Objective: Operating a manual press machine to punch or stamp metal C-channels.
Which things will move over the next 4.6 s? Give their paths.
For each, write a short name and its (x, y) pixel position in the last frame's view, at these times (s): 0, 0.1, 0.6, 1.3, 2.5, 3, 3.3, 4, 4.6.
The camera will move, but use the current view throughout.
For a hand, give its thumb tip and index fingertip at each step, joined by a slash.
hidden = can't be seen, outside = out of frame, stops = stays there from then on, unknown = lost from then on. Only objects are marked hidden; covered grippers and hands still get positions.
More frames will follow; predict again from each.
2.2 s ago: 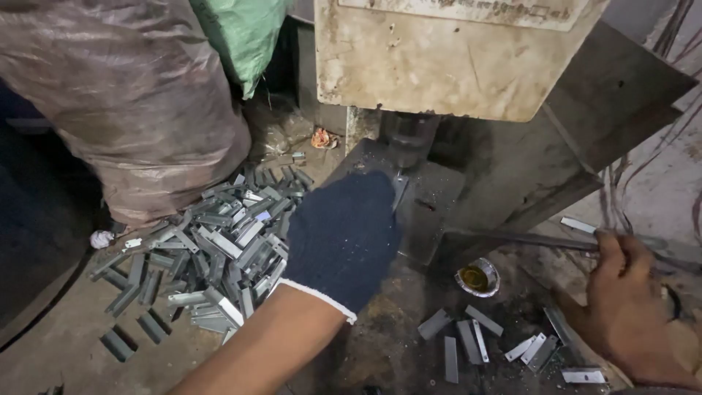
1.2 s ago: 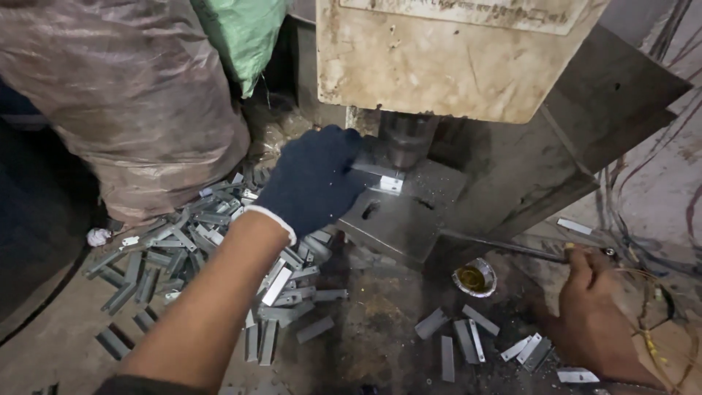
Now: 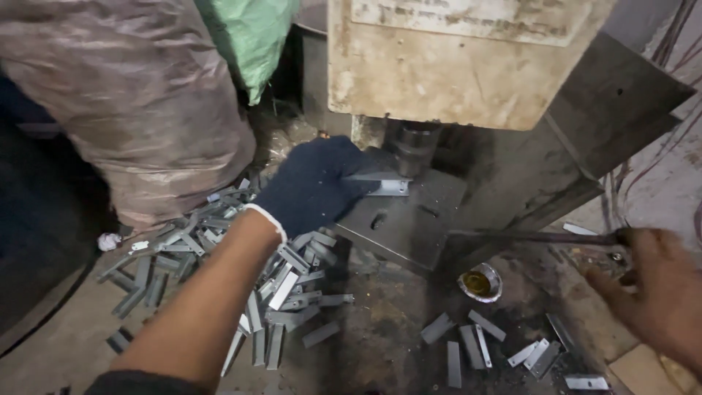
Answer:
metal press lever rod: (548, 237) (555, 229) (506, 268) (492, 271) (548, 231) (555, 225) (563, 227) (553, 228) (547, 232)
small metal C-channel: (381, 184) (380, 186) (383, 181) (381, 177) (380, 185) (380, 183) (377, 188) (241, 150) (385, 188)
left hand: (374, 186)/(360, 171) (375, 188)/(359, 174) (377, 183)/(362, 164) (371, 175)/(358, 153) (377, 190)/(364, 170) (374, 187)/(357, 176) (371, 194)/(358, 183) (270, 164)/(260, 157) (388, 199)/(371, 179)
right hand: (588, 272)/(619, 241) (591, 257)/(630, 234) (504, 314)/(536, 284) (502, 326)/(504, 314) (588, 257)/(623, 222) (586, 254)/(631, 212) (582, 252)/(627, 218) (575, 255)/(621, 220) (575, 265)/(615, 234)

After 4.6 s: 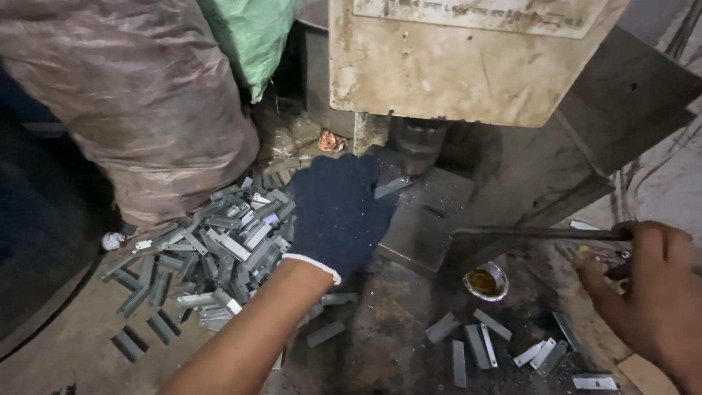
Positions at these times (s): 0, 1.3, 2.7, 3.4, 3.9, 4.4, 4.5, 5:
metal press lever rod: (554, 233) (510, 265) (580, 221) (571, 225) (538, 254) (506, 267) (501, 269) (552, 237)
left hand: (392, 199)/(375, 179) (373, 179)/(379, 155) (383, 205)/(384, 188) (379, 209)/(380, 195) (374, 181)/(375, 166) (387, 203)/(379, 186) (382, 204)/(378, 185) (391, 201)/(387, 186)
right hand: (583, 266)/(624, 235) (517, 312)/(539, 284) (573, 259)/(632, 212) (600, 255)/(645, 221) (547, 298)/(589, 252) (543, 315)/(546, 297) (542, 313)/(547, 294) (604, 265)/(622, 249)

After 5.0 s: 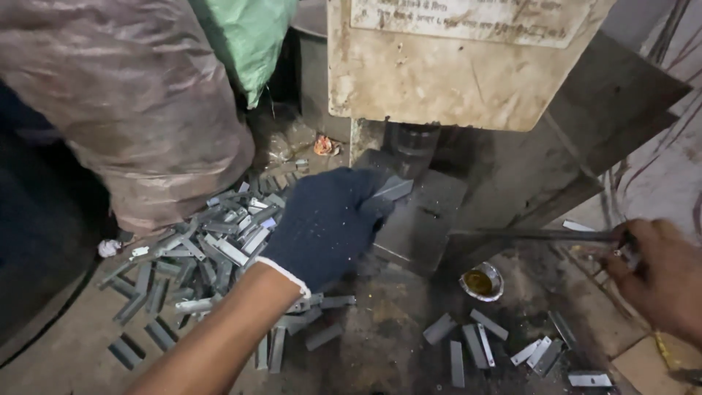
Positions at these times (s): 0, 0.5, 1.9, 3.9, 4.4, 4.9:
metal press lever rod: (545, 235) (514, 259) (560, 223) (570, 218) stops
small metal C-channel: (391, 191) (393, 185) (392, 191) (379, 221) hidden hidden
small metal C-channel: hidden hidden hidden hidden (427, 388) (445, 326)
left hand: (385, 202)/(382, 187) (384, 195)/(386, 169) (382, 206)/(379, 191) (358, 251)/(358, 214) (321, 332)/(333, 311) (414, 318)/(422, 291)
right hand: (596, 262)/(614, 245) (614, 276)/(626, 259) (602, 246)/(630, 211) unknown

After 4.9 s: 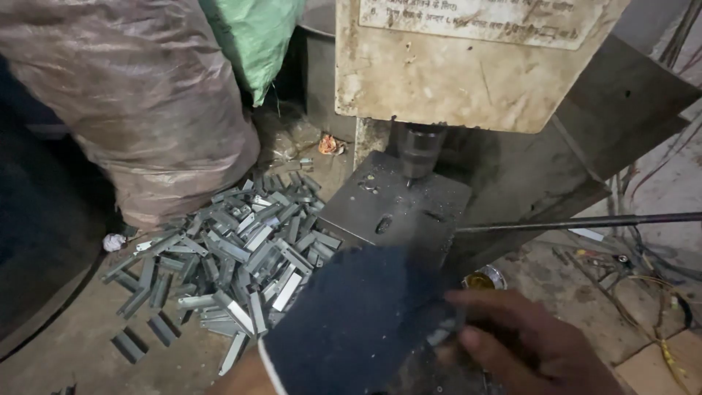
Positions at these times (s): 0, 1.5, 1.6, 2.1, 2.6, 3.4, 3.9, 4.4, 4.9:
metal press lever rod: (579, 223) (513, 263) (508, 264) (489, 271) (477, 272) (569, 224) (576, 221) (575, 222) (538, 253)
small metal C-channel: (444, 329) (397, 187) (397, 186) (396, 182) (392, 182) (391, 194) (397, 195) (385, 200) (393, 193)
left hand: (412, 320)/(421, 293) (385, 179)/(387, 159) (385, 181)/(386, 164) (383, 175)/(383, 162) (386, 176)/(387, 159) (385, 205)/(376, 182) (378, 203)/(386, 193) (381, 217)/(382, 188) (381, 201)/(372, 184)
right hand: (478, 340)/(472, 313) (510, 312)/(542, 270) (508, 314)/(536, 271) (495, 319)/(497, 287) (480, 325)/(502, 286) (593, 253)/(635, 219) (544, 288)/(568, 257) (565, 278)/(593, 244) (545, 304)/(576, 251)

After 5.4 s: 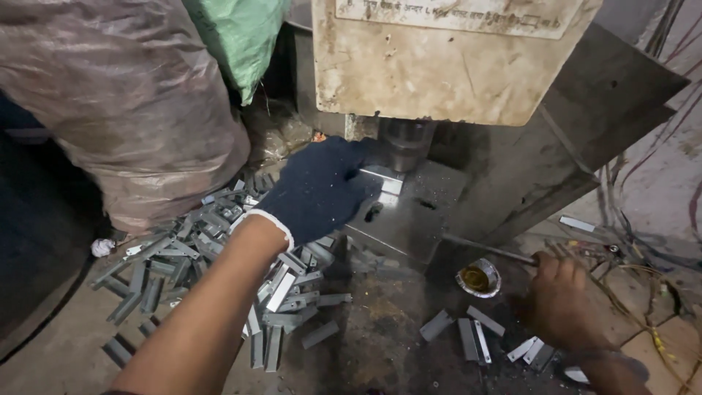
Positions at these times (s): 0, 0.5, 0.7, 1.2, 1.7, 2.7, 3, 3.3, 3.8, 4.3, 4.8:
metal press lever rod: (508, 255) (482, 266) (480, 263) (522, 253) (570, 213) (570, 213) (561, 214) (520, 246) (511, 253) (501, 260) (498, 261)
small metal C-channel: (382, 180) (383, 179) (381, 176) (380, 180) (369, 186) (344, 185) (382, 191) (381, 187) (379, 178) stops
left hand: (368, 185)/(372, 160) (370, 181)/(369, 161) (374, 181)/(364, 156) (371, 180)/(379, 157) (373, 200)/(363, 144) (354, 188)/(322, 135) (394, 205)/(378, 152) (394, 199)/(379, 149) (387, 190)/(382, 151) (391, 184)/(386, 147) (380, 182)/(377, 148)
right hand: (509, 298)/(544, 257) (482, 310)/(497, 277) (479, 314)/(495, 273) (537, 298)/(560, 254) (576, 271)/(613, 227) (542, 301)/(568, 256) (574, 258)/(618, 211) (546, 293)/(578, 245) (529, 301)/(563, 274) (512, 307)/(538, 274) (513, 337)/(532, 308)

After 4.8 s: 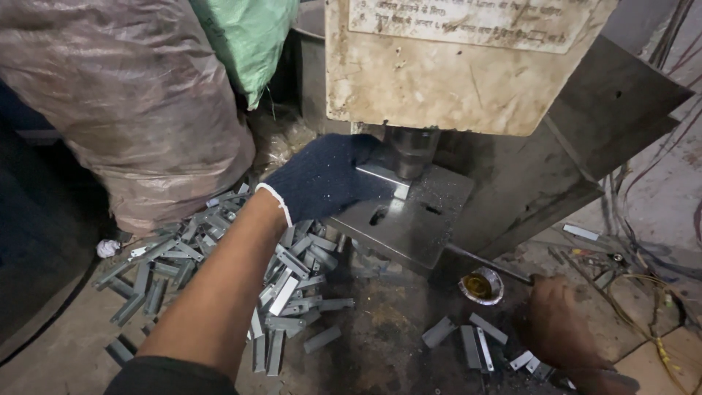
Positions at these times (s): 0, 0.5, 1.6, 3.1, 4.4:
metal press lever rod: (501, 269) (492, 272) (485, 271) (574, 223) (520, 258)
small metal C-channel: (384, 182) (385, 182) (384, 182) (392, 203) (380, 186)
left hand: (387, 189)/(383, 155) (386, 189)/(381, 153) (391, 192)/(382, 156) (392, 213)/(379, 203) (364, 183)/(358, 168)
right hand: (516, 346)/(536, 317) (503, 326)/(522, 298) (501, 323)/(514, 302) (555, 311)/(594, 269) (530, 314)/(570, 259)

